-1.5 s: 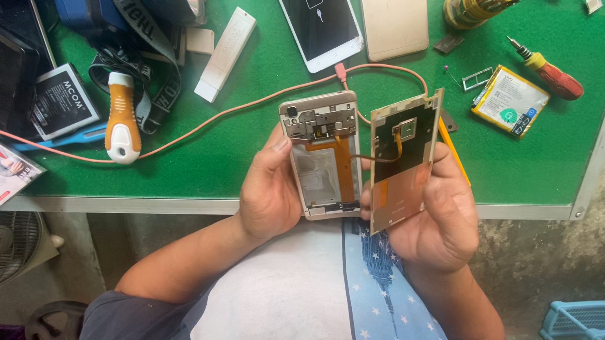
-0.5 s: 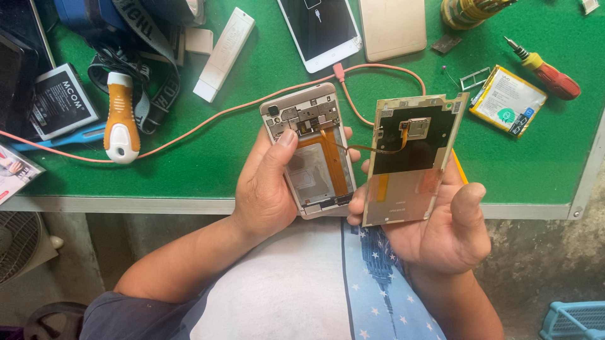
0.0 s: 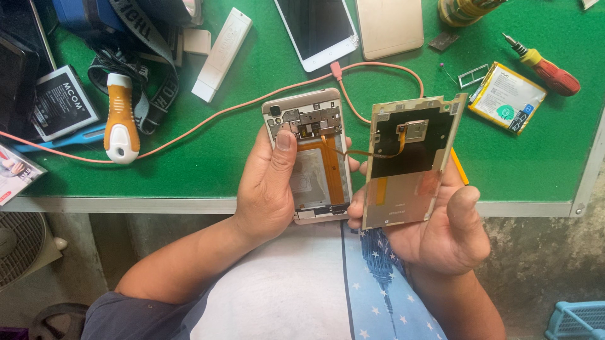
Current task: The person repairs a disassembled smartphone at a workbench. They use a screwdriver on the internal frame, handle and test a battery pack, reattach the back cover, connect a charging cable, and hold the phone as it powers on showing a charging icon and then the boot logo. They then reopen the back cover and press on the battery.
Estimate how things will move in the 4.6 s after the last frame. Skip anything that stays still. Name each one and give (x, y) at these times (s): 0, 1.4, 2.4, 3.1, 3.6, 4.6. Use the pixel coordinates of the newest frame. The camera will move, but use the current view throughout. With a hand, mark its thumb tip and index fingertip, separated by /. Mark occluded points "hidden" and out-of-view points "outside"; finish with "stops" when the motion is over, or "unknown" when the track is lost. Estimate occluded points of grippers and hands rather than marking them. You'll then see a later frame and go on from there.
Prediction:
gold smartphone with white front: (311, 156) (303, 148) (311, 150) (321, 145) (327, 146) (332, 149)
gold Vivo back cover: (409, 162) (369, 144) (329, 144) (329, 144) (332, 144) (335, 149)
left hand: (285, 136)/(319, 118) (268, 154)/(305, 108) (266, 162)/(319, 101) (266, 161)/(327, 104) (292, 156)/(336, 103) (317, 159)/(339, 107)
right hand: (475, 190)/(402, 134) (388, 189)/(363, 128) (310, 197)/(354, 121) (307, 200)/(350, 126) (306, 198)/(352, 123) (314, 202)/(359, 126)

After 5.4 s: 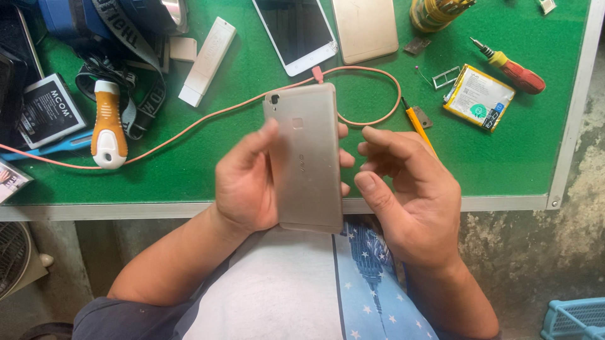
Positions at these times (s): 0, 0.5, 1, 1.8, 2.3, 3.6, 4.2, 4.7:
gold smartphone with white front: (304, 157) (292, 123) (305, 115) (314, 110) (318, 110) (314, 107) stops
gold Vivo back cover: (305, 158) (294, 123) (338, 113) (354, 100) (354, 100) (323, 107) (351, 103) (348, 102)
left hand: (268, 119)/(323, 96) (210, 99)/(295, 68) (250, 87)/(296, 51) (275, 75)/(311, 35) (283, 78)/(322, 42) (266, 82)/(332, 66) (261, 74)/(341, 88) (262, 78)/(332, 78)
right hand: (357, 177)/(367, 133) (296, 215)/(333, 137) (357, 189)/(352, 118) (375, 184)/(367, 122) (373, 185)/(362, 124) (315, 202)/(343, 123) (360, 194)/(361, 123) (363, 191)/(358, 126)

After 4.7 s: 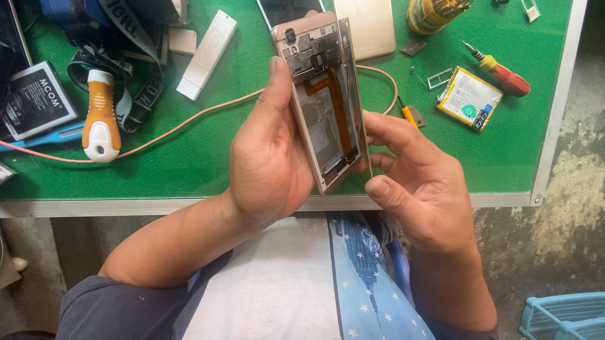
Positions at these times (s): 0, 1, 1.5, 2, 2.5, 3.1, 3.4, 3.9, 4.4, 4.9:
gold smartphone with white front: (320, 102) (329, 97) (331, 100) (336, 100) (338, 97) (350, 108) (340, 164) (326, 194) stops
gold Vivo back cover: (357, 98) (372, 86) (377, 85) (374, 89) (352, 96) (354, 108) (340, 166) (326, 196) stops
left hand: (269, 69)/(342, 73) (300, 61)/(322, 25) (303, 58)/(325, 21) (306, 70)/(328, 23) (308, 76)/(340, 44) (338, 99)/(363, 57) (327, 144)/(359, 117) (325, 193)/(339, 164) (323, 194)/(337, 172) (329, 200)/(336, 171)
right hand: (370, 188)/(363, 123) (411, 156)/(365, 121) (416, 159)/(365, 125) (402, 169)/(367, 124) (348, 198)/(368, 126) (324, 208)/(378, 138) (385, 163)/(403, 122) (347, 169)/(353, 149) (337, 182)/(351, 148) (354, 185)/(353, 152)

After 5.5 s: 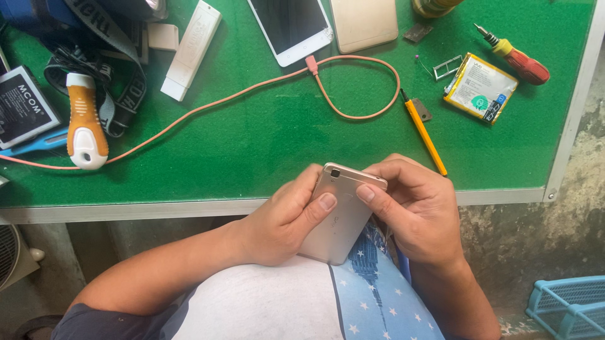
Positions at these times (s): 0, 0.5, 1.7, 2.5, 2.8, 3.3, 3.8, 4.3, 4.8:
gold smartphone with white front: (340, 213) (333, 212) (325, 184) (330, 197) (331, 195) (333, 163) (330, 172) (333, 156) (330, 154)
gold Vivo back cover: (340, 215) (333, 214) (325, 185) (328, 199) (329, 197) (332, 170) (330, 178) (333, 157) (330, 155)
left hand: (332, 197)/(349, 184) (320, 175)/(333, 162) (303, 184)/(303, 138) (310, 172)/(325, 148) (310, 178)/(327, 140) (290, 159)/(287, 121) (301, 170)/(303, 153) (295, 134)/(304, 121) (299, 154)/(301, 102)
right hand: (363, 192)/(363, 182) (347, 191)/(348, 170) (346, 186)/(354, 153) (339, 200)/(345, 172) (345, 193)/(353, 169) (381, 180)/(379, 159) (375, 189)/(375, 166) (377, 167)/(376, 129) (368, 179)/(372, 125)

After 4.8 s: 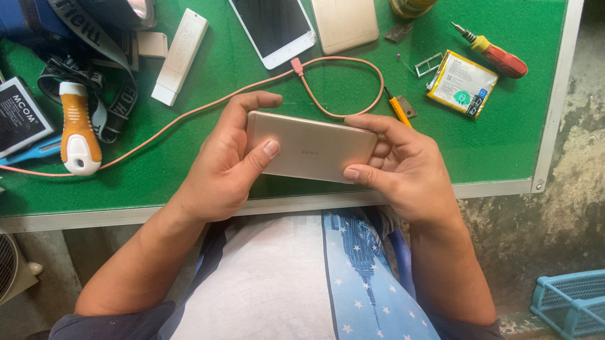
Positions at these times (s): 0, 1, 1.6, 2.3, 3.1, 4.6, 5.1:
gold smartphone with white front: (310, 148) (306, 155) (320, 166) (291, 147) (246, 134) stops
gold Vivo back cover: (310, 149) (304, 160) (319, 163) hidden hidden hidden hidden
left hand: (280, 148)/(279, 100) (285, 147)/(281, 106) (289, 182)/(297, 169) (259, 132)/(248, 81) (209, 90)/(212, 51) (224, 50)/(232, 10) outside
right hand: (348, 171)/(349, 120) (350, 150)/(342, 149) (363, 131)/(342, 131) (326, 147)/(321, 141) (261, 154)/(271, 136) (284, 107)/(316, 80) outside

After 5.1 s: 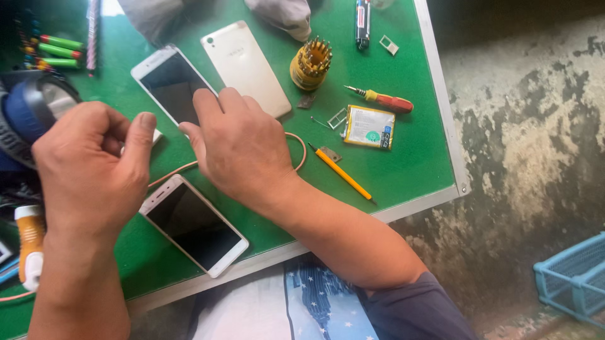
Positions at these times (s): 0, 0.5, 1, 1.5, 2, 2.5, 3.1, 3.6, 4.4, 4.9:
left hand: (153, 116)/(131, 142) (158, 126)/(139, 143) (165, 131)/(155, 129) (166, 125)/(156, 120) (171, 126)/(163, 121) (175, 132)/(167, 127) (175, 137)/(166, 132) (176, 137)/(167, 139) (179, 135)/(161, 150) (179, 136)/(161, 150)
right hand: (184, 130)/(204, 113) (187, 135)/(207, 121) (177, 135)/(206, 129) (185, 126)/(206, 124) (191, 131)/(212, 124) (190, 132)/(211, 124) (192, 134)/(210, 120) (193, 134)/(210, 118) stops

